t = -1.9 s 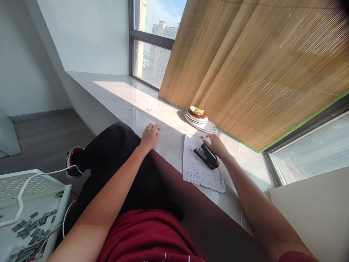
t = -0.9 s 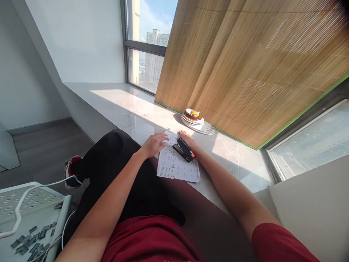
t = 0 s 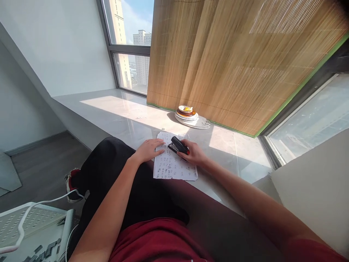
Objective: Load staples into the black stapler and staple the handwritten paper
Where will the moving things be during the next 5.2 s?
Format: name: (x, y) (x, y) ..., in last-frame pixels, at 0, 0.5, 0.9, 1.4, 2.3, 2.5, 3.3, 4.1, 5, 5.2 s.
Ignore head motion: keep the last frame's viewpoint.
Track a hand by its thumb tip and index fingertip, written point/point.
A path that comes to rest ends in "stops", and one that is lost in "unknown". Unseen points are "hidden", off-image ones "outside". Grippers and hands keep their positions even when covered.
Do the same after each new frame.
left hand: (164, 151)/(166, 144) (166, 154)/(166, 142) (166, 154)/(164, 140) (151, 130)/(160, 134) (169, 140)/(167, 136) (178, 148)/(176, 142) (163, 140)/(163, 138) (160, 132)/(165, 130) (158, 135)/(157, 133) (164, 140)/(165, 138)
right hand: (178, 152)/(178, 145) (188, 140)/(188, 150) (184, 143)/(184, 145) (180, 151)/(174, 147) (175, 148)/(177, 140) (171, 156)/(169, 151) (193, 138)/(191, 139) (195, 140)/(192, 138) (182, 144)/(181, 142) (176, 150)/(176, 140)

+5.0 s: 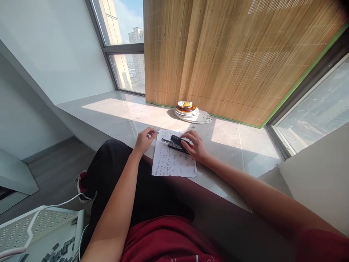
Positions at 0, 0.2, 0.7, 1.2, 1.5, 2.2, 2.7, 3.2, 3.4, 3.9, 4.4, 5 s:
black stapler: (179, 143) (178, 143) (178, 143) (178, 143) (178, 143) (182, 145) (180, 148) (205, 138) (200, 140) (196, 140) (195, 141) (190, 142)
left hand: (157, 134)/(157, 132) (164, 138)/(165, 136) (166, 140)/(168, 141) (166, 140)/(168, 140) (166, 141)/(168, 141) (165, 146)/(166, 141) (172, 148)/(171, 144) (173, 151)/(174, 151) (173, 153)/(181, 149) (173, 157)/(187, 150) (170, 160)/(189, 151) (171, 161)/(188, 151)
right hand: (182, 141)/(180, 139) (177, 148)/(175, 138) (179, 147)/(176, 137) (178, 147)/(176, 138) (179, 147)/(176, 138) (182, 148)/(178, 139) (180, 150)/(176, 141) (204, 140)/(199, 132) (199, 143)/(193, 135) (195, 141)/(188, 134) (195, 141)/(187, 134) (191, 142)/(182, 136)

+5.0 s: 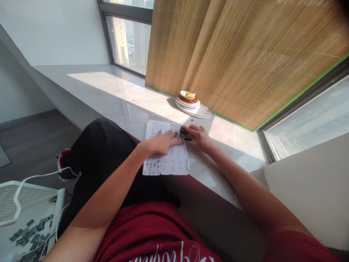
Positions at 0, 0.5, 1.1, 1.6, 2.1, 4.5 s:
black stapler: (187, 134) (186, 134) (186, 134) (186, 134) (184, 134) (166, 126)
left hand: (165, 150)/(184, 143) (165, 150)/(184, 143) (166, 150)/(184, 143) (166, 150)/(184, 142) (165, 150)/(184, 142) (144, 122)/(150, 122)
right hand: (189, 134)/(180, 126) (188, 133)/(180, 127) (189, 134)/(180, 127) (188, 134)/(179, 127) (187, 135)/(177, 130) (164, 121)/(165, 114)

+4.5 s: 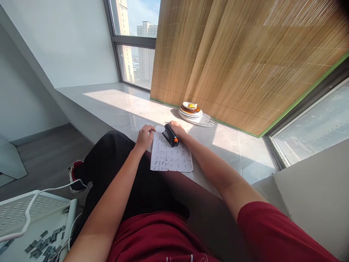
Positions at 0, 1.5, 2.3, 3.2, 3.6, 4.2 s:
black stapler: (171, 135) (179, 137) (180, 138) stops
left hand: (151, 133)/(156, 133) (173, 145)/(171, 138) (174, 146)/(168, 135) (162, 136)/(165, 131) (164, 129)/(161, 128) (185, 143)/(186, 138)
right hand: (169, 130)/(169, 124) (181, 142)/(182, 140) (191, 134)/(189, 138) (186, 142)/(182, 143) (182, 142)/(187, 138) (182, 145)/(181, 145)

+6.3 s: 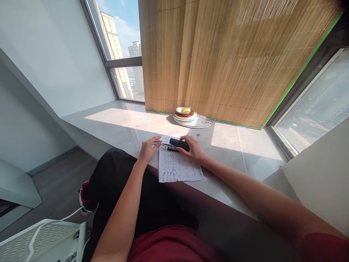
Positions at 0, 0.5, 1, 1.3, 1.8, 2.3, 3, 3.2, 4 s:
black stapler: (178, 146) (178, 148) (178, 148) (178, 148) (182, 145) (186, 146) (188, 139) (208, 134) (193, 145)
handwritten paper: (179, 162) (179, 162) (179, 162) (179, 162) (179, 162) (179, 162) (179, 162) (175, 161) (173, 166)
left hand: (162, 143)/(162, 139) (165, 148)/(168, 147) (166, 148)/(169, 147) (166, 149)/(169, 147) (167, 149)/(168, 148) (168, 150)/(170, 151) (173, 151)/(175, 147) (171, 154)/(171, 155) (178, 161)/(188, 154)
right hand: (180, 146)/(180, 141) (180, 151)/(177, 144) (180, 151)/(178, 144) (180, 151)/(178, 144) (183, 146)/(181, 140) (187, 144)/(184, 140) (192, 139)/(189, 134) (208, 134)/(207, 129) (192, 147)/(187, 138)

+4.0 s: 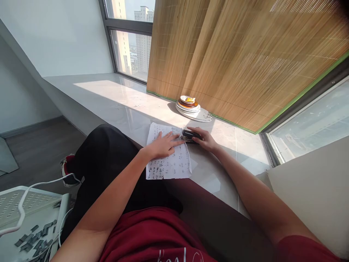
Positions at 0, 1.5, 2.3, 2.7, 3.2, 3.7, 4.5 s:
black stapler: (191, 136) (197, 136) (187, 139) (195, 140) (195, 140) (195, 140) (182, 136)
handwritten paper: (168, 153) (168, 153) (178, 152) (183, 152) (162, 144) (176, 152) (176, 151)
left hand: (174, 149)/(185, 144) (172, 148)/(183, 142) (147, 129)/(154, 130) (147, 129)/(154, 131) (143, 127)/(151, 128) (158, 133)/(166, 134) (169, 143)/(168, 132)
right hand: (191, 138)/(187, 128) (194, 138)/(193, 131) (184, 143)/(185, 136) (195, 129)/(195, 128) (161, 125)/(160, 120) (177, 132)/(175, 126) (182, 139)/(181, 132)

